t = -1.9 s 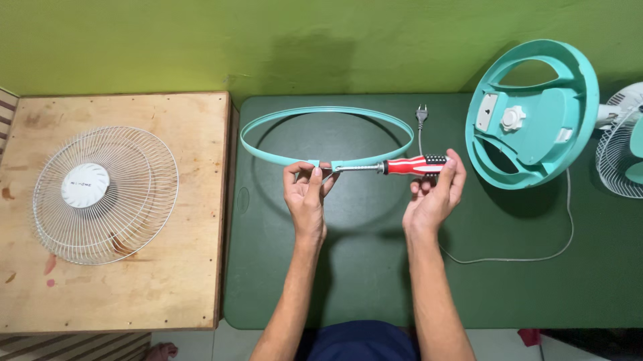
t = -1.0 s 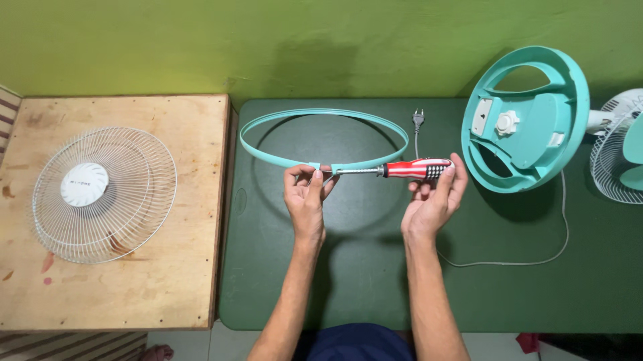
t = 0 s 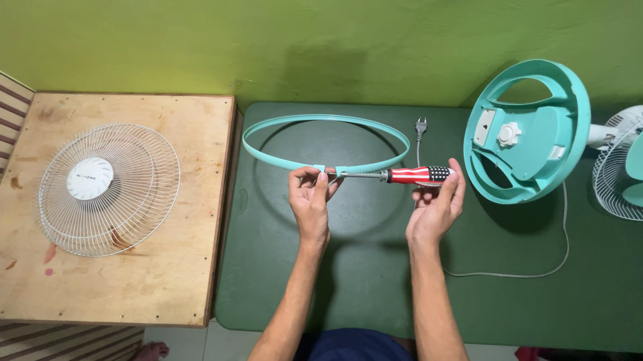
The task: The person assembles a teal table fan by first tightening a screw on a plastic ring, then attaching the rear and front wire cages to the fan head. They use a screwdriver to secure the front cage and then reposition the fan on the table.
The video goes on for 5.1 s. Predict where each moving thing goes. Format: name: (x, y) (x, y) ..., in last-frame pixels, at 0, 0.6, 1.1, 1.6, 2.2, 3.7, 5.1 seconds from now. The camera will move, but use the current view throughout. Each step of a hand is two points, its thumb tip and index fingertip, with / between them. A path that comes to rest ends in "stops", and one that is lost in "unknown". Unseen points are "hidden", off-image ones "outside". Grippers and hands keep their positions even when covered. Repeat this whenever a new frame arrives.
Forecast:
teal plastic ring: (327, 143) (325, 146) (340, 151) (378, 153) (391, 151) (386, 149) (387, 147)
screwdriver with stars-and-stripes handle: (405, 175) (405, 179) (424, 181) (456, 173) (467, 170) (455, 170) (455, 168)
left hand: (323, 175)/(318, 170) (325, 176)/(325, 167) (345, 181)/(346, 174) (381, 182)/(378, 170) (397, 183)/(391, 173) (384, 180)/(378, 168) (387, 180)/(381, 169)
right hand: (458, 175)/(453, 157) (458, 177)/(455, 162) (479, 180)/(480, 164) (513, 169)/(507, 151) (513, 169)/(514, 148) (511, 166)/(502, 150) (509, 161)/(506, 147)

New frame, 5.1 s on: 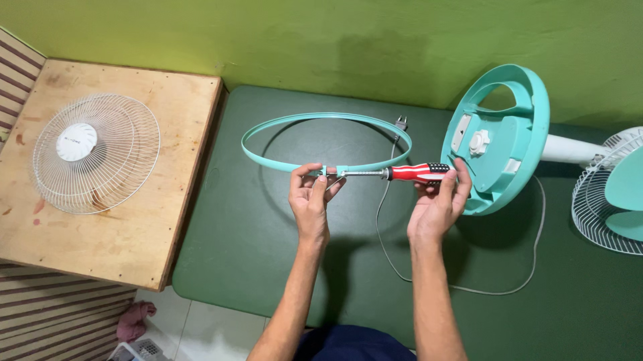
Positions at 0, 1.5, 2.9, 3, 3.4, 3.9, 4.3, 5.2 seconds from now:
teal plastic ring: (327, 143) (332, 148) (274, 141) (261, 143) (227, 138) (209, 137) (210, 133) (214, 129)
screwdriver with stars-and-stripes handle: (404, 172) (412, 173) (353, 174) (339, 175) (309, 181) (292, 180) (298, 183) (299, 176)
left hand: (322, 177)/(319, 165) (330, 177)/(325, 165) (268, 172)/(267, 160) (254, 172)/(253, 161) (222, 171)/(224, 162) (207, 172)/(209, 163) (219, 172)/(221, 164) (214, 164)/(215, 154)
right hand: (456, 171)/(460, 157) (469, 180)/(462, 159) (397, 179)/(397, 161) (379, 184)/(381, 161) (345, 188)/(356, 170) (326, 191)/(335, 171) (334, 190)/(342, 173) (332, 184)/(338, 170)

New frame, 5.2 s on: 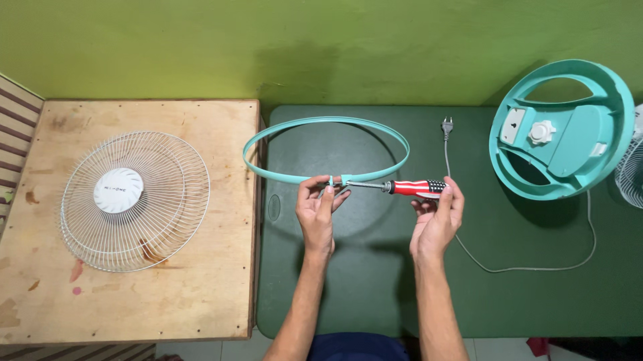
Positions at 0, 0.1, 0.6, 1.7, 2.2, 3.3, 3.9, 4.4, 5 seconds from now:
teal plastic ring: (327, 150) (324, 149) (325, 150) (323, 152) (327, 152) (336, 156) (372, 162) (396, 160) (409, 155)
screwdriver with stars-and-stripes handle: (405, 188) (404, 184) (404, 186) (401, 183) (402, 184) (415, 189) (445, 184) (467, 180) (476, 172)
left hand: (331, 186)/(328, 176) (331, 187)/(328, 177) (329, 187)/(326, 177) (327, 186)/(325, 177) (329, 186)/(326, 176) (341, 191)/(329, 174) (377, 195)/(375, 184) (406, 192)/(401, 183) (416, 186)/(413, 176)
right hand: (451, 190)/(447, 176) (449, 193)/(447, 175) (455, 193)/(447, 176) (447, 183)/(446, 169) (449, 192)/(443, 173) (464, 186)/(458, 173) (499, 185)/(490, 167) (528, 180)/(512, 161) (535, 174)/(521, 155)

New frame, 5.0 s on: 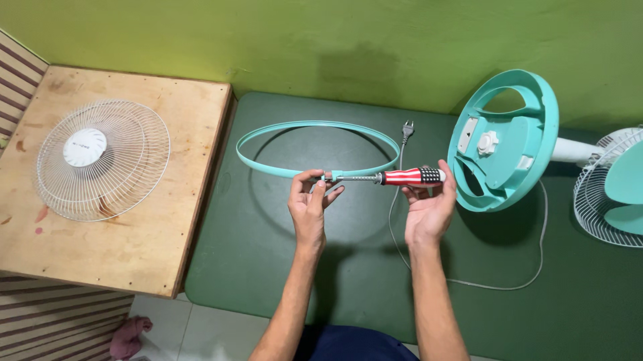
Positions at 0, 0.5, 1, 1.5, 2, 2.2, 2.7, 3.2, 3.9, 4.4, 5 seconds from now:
right hand: (450, 185)/(443, 166) (445, 184)/(442, 170) (439, 186)/(440, 170) (444, 192)/(438, 173) (443, 181)/(446, 165) (438, 181)/(444, 166) (442, 189)/(441, 167) (441, 186)/(441, 168) (440, 183)/(440, 167) (434, 188)/(437, 169) (433, 184)/(437, 169)

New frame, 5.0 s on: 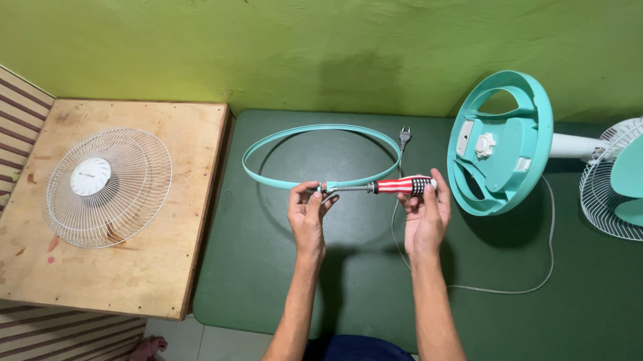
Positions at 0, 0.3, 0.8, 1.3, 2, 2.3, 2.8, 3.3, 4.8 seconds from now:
teal plastic ring: (321, 157) (321, 157) (322, 157) (323, 158) (321, 159) (319, 158) (310, 159) (283, 152) (208, 153)
screwdriver with stars-and-stripes handle: (389, 187) (389, 186) (391, 185) (391, 188) (388, 186) (386, 185) (382, 185) (388, 193) (319, 213)
left hand: (318, 193)/(317, 184) (318, 193)/(317, 183) (320, 191)/(318, 183) (320, 192)/(319, 183) (316, 191)/(315, 183) (314, 190)/(313, 182) (310, 190)/(309, 181) (260, 179)/(260, 175) (175, 199)/(170, 197)
right hand: (432, 186)/(434, 170) (433, 185)/(437, 169) (431, 188)/(436, 171) (439, 188)/(437, 172) (436, 190)/(433, 169) (436, 190)/(431, 170) (430, 179)/(424, 169) (425, 192)/(426, 193) (319, 227)/(334, 214)

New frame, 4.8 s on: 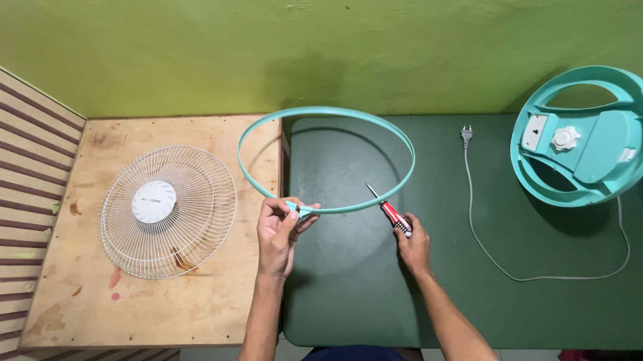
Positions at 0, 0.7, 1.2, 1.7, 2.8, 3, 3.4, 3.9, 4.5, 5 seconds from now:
teal plastic ring: (327, 160) (393, 160) outside outside outside outside outside outside outside outside
screwdriver with stars-and-stripes handle: (392, 214) (375, 205) stops
left hand: (296, 211)/(288, 209) (343, 224)/(333, 220) (569, 281)/(551, 270) outside outside outside outside outside outside outside
right hand: (396, 228)/(409, 214) (438, 236)/(444, 242) outside outside outside outside outside outside outside outside

